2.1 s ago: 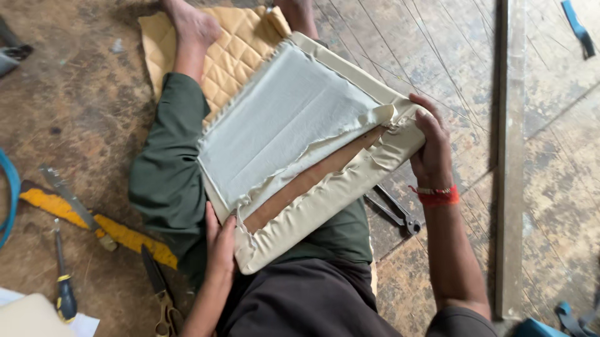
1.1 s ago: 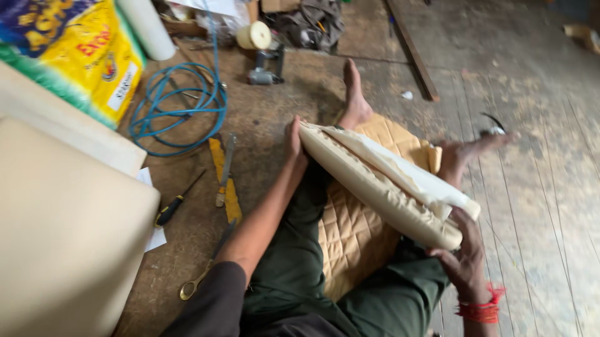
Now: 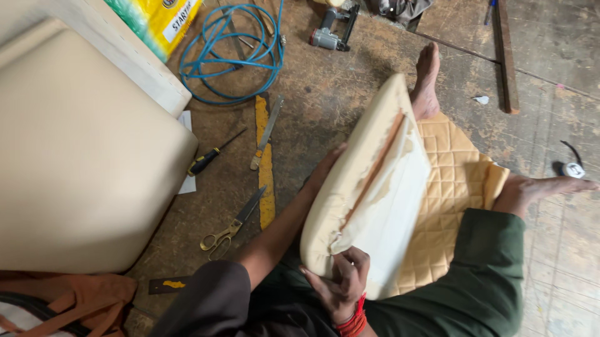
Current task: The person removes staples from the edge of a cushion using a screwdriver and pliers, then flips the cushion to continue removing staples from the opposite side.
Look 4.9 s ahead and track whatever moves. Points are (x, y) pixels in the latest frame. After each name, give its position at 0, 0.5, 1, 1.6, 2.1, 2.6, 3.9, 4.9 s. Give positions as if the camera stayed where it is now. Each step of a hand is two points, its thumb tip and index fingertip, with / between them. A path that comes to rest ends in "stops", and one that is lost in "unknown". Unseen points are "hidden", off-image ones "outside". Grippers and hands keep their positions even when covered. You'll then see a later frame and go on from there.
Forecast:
cream upholstered cushion with exposed wood strip: (370, 192) (392, 199) (392, 213) (398, 223) (399, 221) (391, 214) (383, 196) (357, 201)
left hand: (352, 153)/(366, 141) (378, 161)/(391, 147) (365, 191)/(371, 163) (354, 210)/(357, 163) (342, 211)/(348, 158) (327, 224)/(339, 165) (304, 195)/(326, 182) (301, 217)/(311, 172)
right hand: (303, 269)/(336, 255) (325, 269)/(371, 253) (316, 260)/(361, 252) (308, 263)/(349, 246) (347, 262)/(361, 243) (337, 252)/(339, 239) (352, 204)/(352, 209) (316, 235)/(322, 232)

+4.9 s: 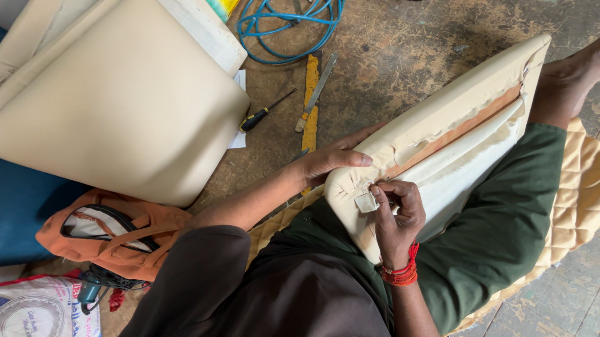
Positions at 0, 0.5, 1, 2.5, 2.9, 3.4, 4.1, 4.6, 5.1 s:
cream upholstered cushion with exposed wood strip: (441, 150) (436, 153) (423, 142) (497, 204) (497, 204) (501, 207) (496, 205) (479, 204) (480, 202)
black and yellow screwdriver: (266, 110) (266, 110) (266, 110) (345, 253) (396, 319) (402, 296) (414, 313) (405, 307) (404, 303)
left hand: (365, 163)/(389, 125) (314, 162)/(311, 150) (290, 173)/(289, 162) (323, 200)/(338, 219) (354, 232)/(367, 252) (397, 244)/(395, 168) (394, 247)/(398, 177) (390, 234)/(387, 173) (391, 234)/(390, 180)
right hand: (374, 189)/(381, 188) (378, 194)/(383, 190) (381, 190)/(384, 185) (332, 297)/(358, 248) (370, 319)/(381, 293) (384, 311)/(394, 282) (392, 315)/(408, 293) (390, 310)/(408, 288) (390, 311)/(406, 286)

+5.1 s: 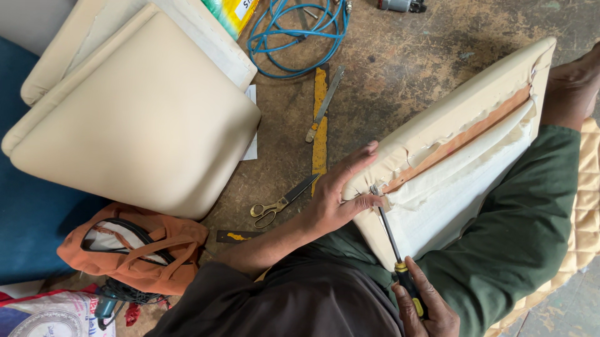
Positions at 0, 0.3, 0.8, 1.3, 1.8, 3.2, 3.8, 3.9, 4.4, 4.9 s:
cream upholstered cushion with exposed wood strip: (454, 159) (453, 152) (450, 144) (459, 155) (460, 151) (457, 154) (463, 159) (464, 159) (468, 163) (488, 175)
black and yellow screwdriver: (397, 260) (397, 257) (390, 257) (374, 254) (385, 262) (374, 265) (369, 261) (366, 262) (374, 254) (397, 254)
left hand: (383, 206)/(373, 155) (381, 217)/(363, 148) (378, 206)/(360, 149) (380, 200)/(365, 153) (379, 223)/(361, 153) (377, 211)/(358, 155) (376, 213)/(359, 156) (374, 213)/(358, 156) (377, 221)/(360, 158) (362, 149)/(395, 129)
right hand: (398, 289)/(410, 262) (399, 287)/(410, 261) (389, 286)/(398, 257) (375, 271)/(372, 245) (387, 288)/(388, 259) (381, 289)/(364, 266) (372, 280)/(357, 262) (372, 278)/(352, 263) (371, 271)/(369, 249) (396, 287)/(406, 259)

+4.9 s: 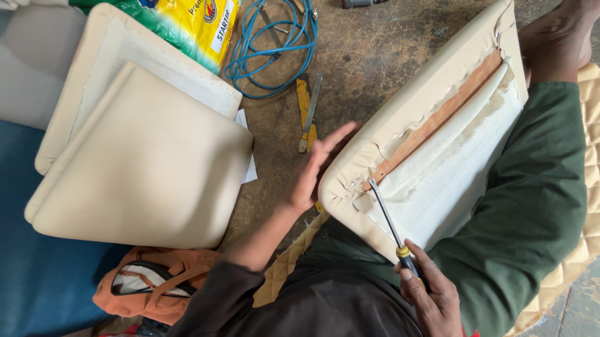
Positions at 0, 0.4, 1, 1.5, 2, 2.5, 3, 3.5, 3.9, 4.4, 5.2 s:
cream upholstered cushion with exposed wood strip: (433, 140) (437, 142) (442, 133) (440, 139) (449, 139) (448, 142) (447, 143) (450, 141) (440, 140) (433, 142) (435, 133)
black and yellow screwdriver: (398, 243) (396, 246) (391, 247) (405, 248) (405, 248) (385, 248) (381, 254) (403, 243) (410, 240) (405, 237) (400, 233)
left hand: (319, 150)/(351, 126) (355, 140)/(374, 119) (354, 136)/(377, 119) (355, 137)/(376, 116) (356, 140)/(379, 117) (352, 144)/(376, 124) (355, 145)/(377, 126) (388, 119)/(404, 97) (382, 119)/(399, 99) (375, 119)/(394, 101) (369, 115)/(389, 100)
right hand: (406, 276)/(410, 246) (404, 278)/(407, 249) (397, 280)/(392, 252) (416, 274)/(409, 248) (412, 273)/(413, 243) (382, 269)/(376, 248) (386, 268)/(369, 249) (404, 265)/(410, 238) (415, 263)/(418, 236) (406, 256)/(407, 234) (400, 251)/(395, 232)

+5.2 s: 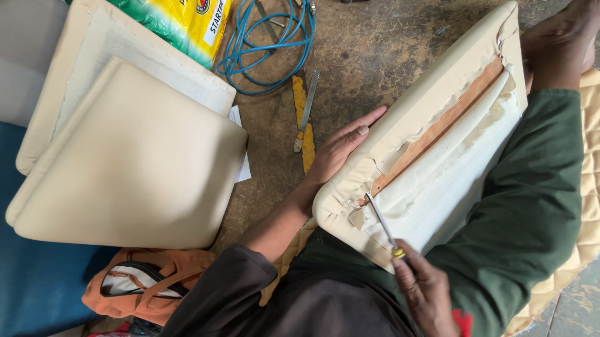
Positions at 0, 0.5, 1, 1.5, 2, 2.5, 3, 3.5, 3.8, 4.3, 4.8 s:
cream upholstered cushion with exposed wood strip: (431, 148) (430, 146) (426, 152) (430, 152) (432, 150) (431, 151) (426, 154) (427, 154) (431, 158) (440, 168) (437, 164)
black and yellow screwdriver: (394, 245) (391, 241) (382, 247) (386, 250) (398, 240) (410, 247) (423, 244) (397, 258) (401, 244) (412, 250) (415, 245)
left hand: (363, 127)/(384, 111) (363, 128)/(384, 113) (363, 132)/(382, 116) (369, 136)/(384, 113) (370, 136)/(383, 115) (367, 137)/(383, 116) (364, 141)/(380, 120) (361, 141)/(383, 127) (366, 144)/(388, 130) (392, 133)/(403, 109) (389, 126)/(402, 107)
right hand: (394, 264)/(389, 244) (389, 259)/(390, 240) (380, 259)/(370, 249) (390, 270)/(379, 255) (406, 271)/(410, 243) (415, 275)/(418, 247) (436, 270)/(434, 241) (405, 276)/(393, 253) (405, 268)/(400, 245) (418, 276)/(415, 249) (420, 269)/(418, 243)

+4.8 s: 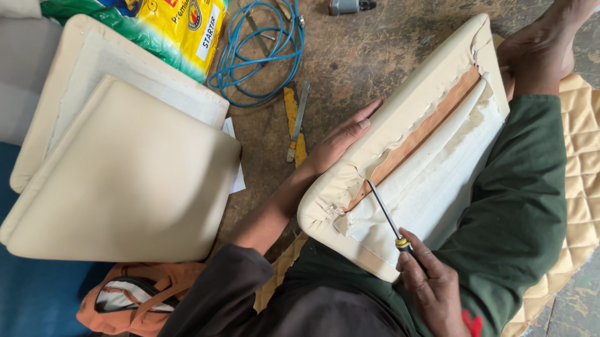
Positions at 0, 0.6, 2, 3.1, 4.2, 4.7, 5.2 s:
black and yellow screwdriver: (399, 238) (393, 234) (380, 234) (387, 233) (379, 232) (384, 222) (374, 227)
left hand: (363, 123)/(377, 104) (361, 123)/(377, 104) (360, 121)/(377, 100) (356, 120)/(374, 101) (352, 118)/(370, 101) (357, 115)/(377, 99) (358, 112)/(377, 98)
right hand: (405, 260)/(403, 235) (396, 254)/(393, 232) (387, 249)/(371, 232) (395, 251)/(384, 235) (389, 243)/(370, 234) (389, 235)/(377, 222) (384, 234)/(361, 246)

